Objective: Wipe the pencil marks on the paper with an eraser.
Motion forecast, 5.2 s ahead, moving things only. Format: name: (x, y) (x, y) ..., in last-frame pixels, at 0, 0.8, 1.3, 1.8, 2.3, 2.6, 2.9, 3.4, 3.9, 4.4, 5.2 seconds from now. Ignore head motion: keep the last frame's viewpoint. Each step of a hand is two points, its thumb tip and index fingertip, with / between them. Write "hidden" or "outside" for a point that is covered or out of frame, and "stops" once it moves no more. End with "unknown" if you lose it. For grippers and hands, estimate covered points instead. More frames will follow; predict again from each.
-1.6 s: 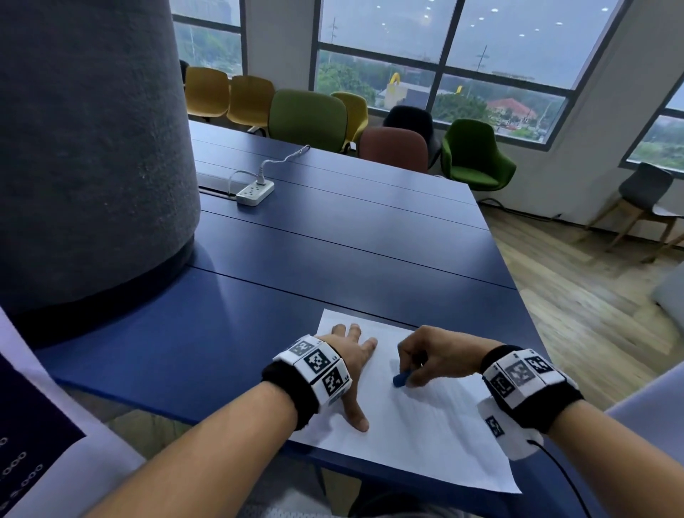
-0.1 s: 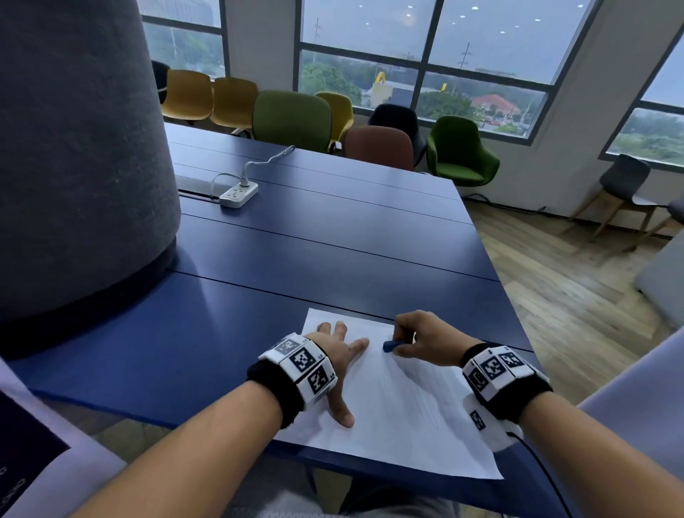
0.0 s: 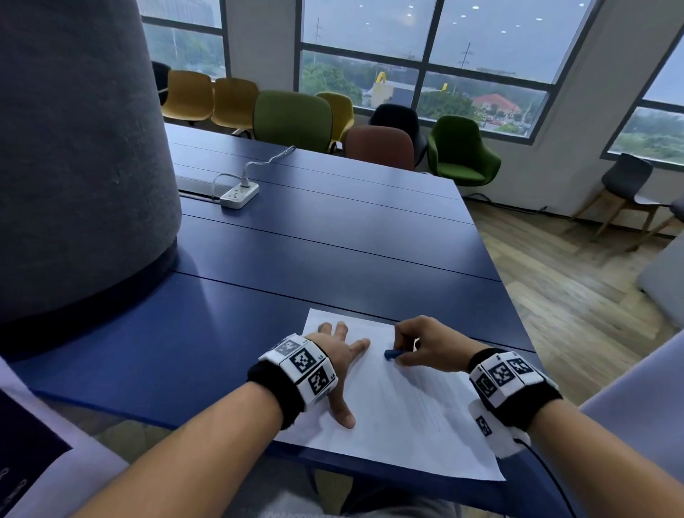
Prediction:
blue eraser: (392, 354) (391, 395) (389, 397) (390, 394) (389, 344) (393, 358) (398, 365) (394, 361) (397, 364) (399, 378) (394, 389)
right hand: (396, 360)/(404, 355) (399, 399)/(400, 390) (397, 405)/(398, 397) (398, 399)/(400, 394) (393, 350)/(394, 345) (397, 359)/(393, 356) (402, 364)/(398, 363) (399, 363)/(396, 361) (405, 367)/(400, 369) (407, 376)/(402, 377) (399, 388)/(394, 388)

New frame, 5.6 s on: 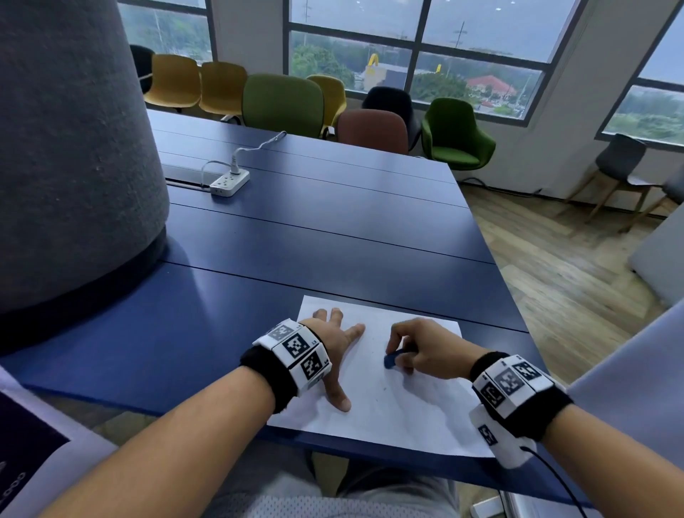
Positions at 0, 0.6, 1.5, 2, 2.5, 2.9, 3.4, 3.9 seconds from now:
blue eraser: (391, 360) (403, 384) (400, 381) (392, 389) (379, 396) (367, 376) (392, 389) (449, 416)
right hand: (399, 361)/(394, 361) (411, 382)/(403, 382) (412, 382)/(402, 382) (401, 386)/(392, 387) (388, 394)/(381, 391) (377, 373)/(371, 372) (405, 386)/(394, 385) (446, 426)/(448, 425)

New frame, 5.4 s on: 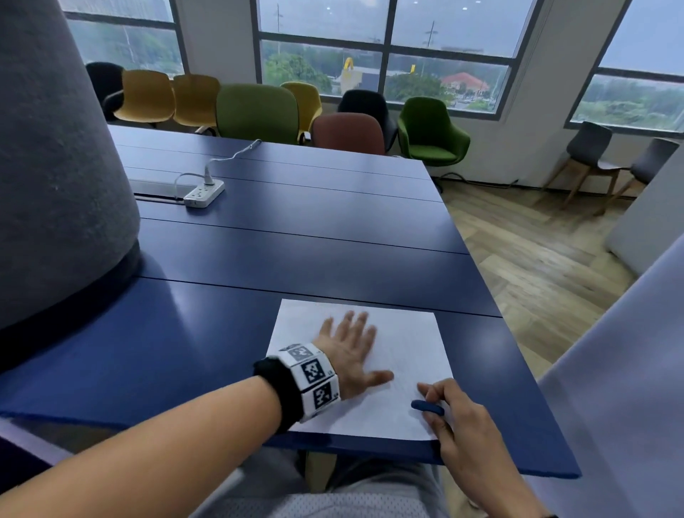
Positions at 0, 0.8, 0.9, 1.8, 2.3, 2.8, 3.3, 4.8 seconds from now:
blue eraser: (426, 407) (423, 407) (422, 406) (370, 344) (371, 332) (372, 344) (368, 344) (371, 371)
left hand: (388, 373)/(369, 325) (348, 365)/(318, 312) (353, 390)/(343, 319) (345, 409)/(351, 323) stops
right hand: (423, 420)/(426, 414) (418, 418)/(424, 411) (417, 416)/(423, 408) (374, 345)/(374, 343) (372, 334)/(376, 333) (372, 342)/(376, 340) (372, 344)/(373, 340) (378, 370)/(371, 366)

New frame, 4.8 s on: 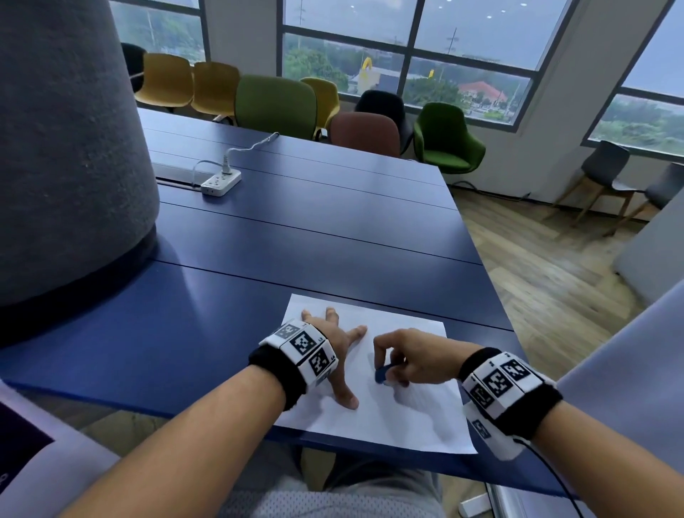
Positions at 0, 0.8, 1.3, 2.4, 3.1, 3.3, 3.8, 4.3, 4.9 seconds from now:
blue eraser: (382, 374) (381, 364) (384, 343) (391, 343) (398, 353) (400, 365) (393, 354) (386, 364) (389, 371)
right hand: (388, 374)/(382, 369) (389, 366)/(386, 362) (387, 348)/(389, 344) (392, 345)/(392, 342) (402, 354)/(400, 352) (405, 364)/(403, 362) (399, 356)/(395, 355) (394, 365)/(389, 364) (397, 372)/(391, 371)

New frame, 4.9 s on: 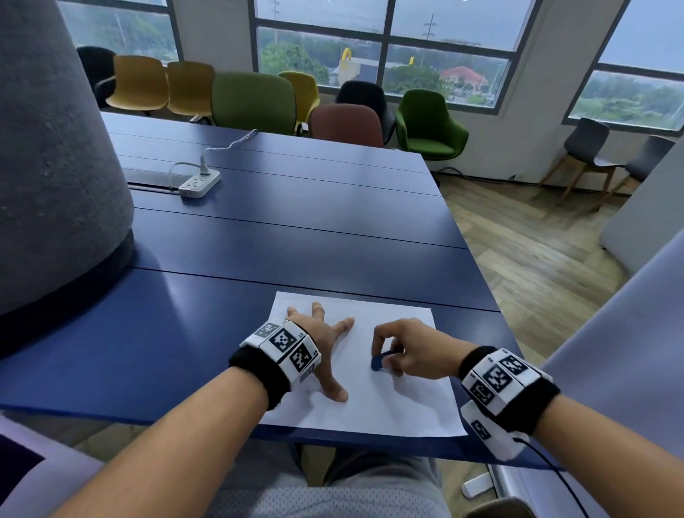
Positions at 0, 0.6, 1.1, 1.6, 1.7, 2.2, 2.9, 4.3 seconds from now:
blue eraser: (377, 362) (390, 386) (378, 361) (383, 357) (394, 378) (397, 377) (381, 332) (391, 343)
right hand: (386, 362)/(379, 362) (399, 381)/(389, 383) (388, 359)/(379, 362) (392, 358)/(385, 352) (402, 380)/(396, 376) (406, 375)/(399, 376) (384, 337)/(381, 333) (394, 347)/(400, 342)

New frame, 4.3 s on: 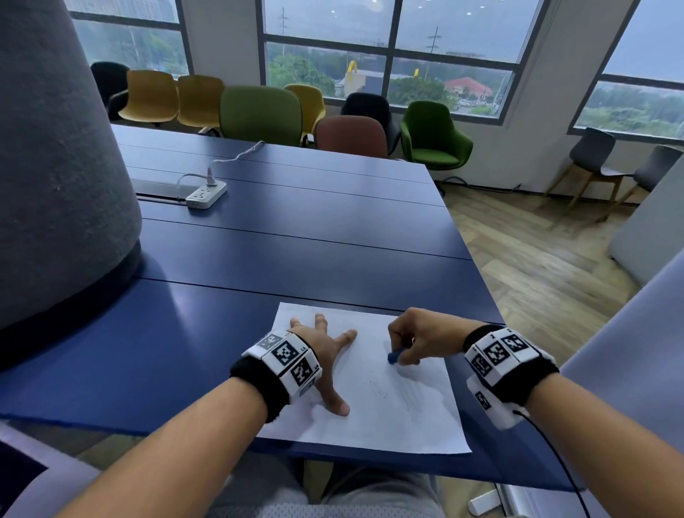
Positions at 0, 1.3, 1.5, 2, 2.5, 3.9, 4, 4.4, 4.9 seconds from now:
blue eraser: (394, 356) (387, 357) (378, 347) (375, 348) (385, 370) (381, 381) (379, 373) (371, 356) (369, 354)
white sheet of paper: (361, 377) (349, 383) (348, 378) stops
right hand: (397, 360)/(403, 354) (393, 361)/(389, 360) (378, 350)/(382, 347) (378, 355)/(384, 350) (389, 374)/(389, 369) (385, 388)/(386, 380) (382, 381)/(385, 373) (373, 364)/(376, 357) (373, 360)/(375, 355)

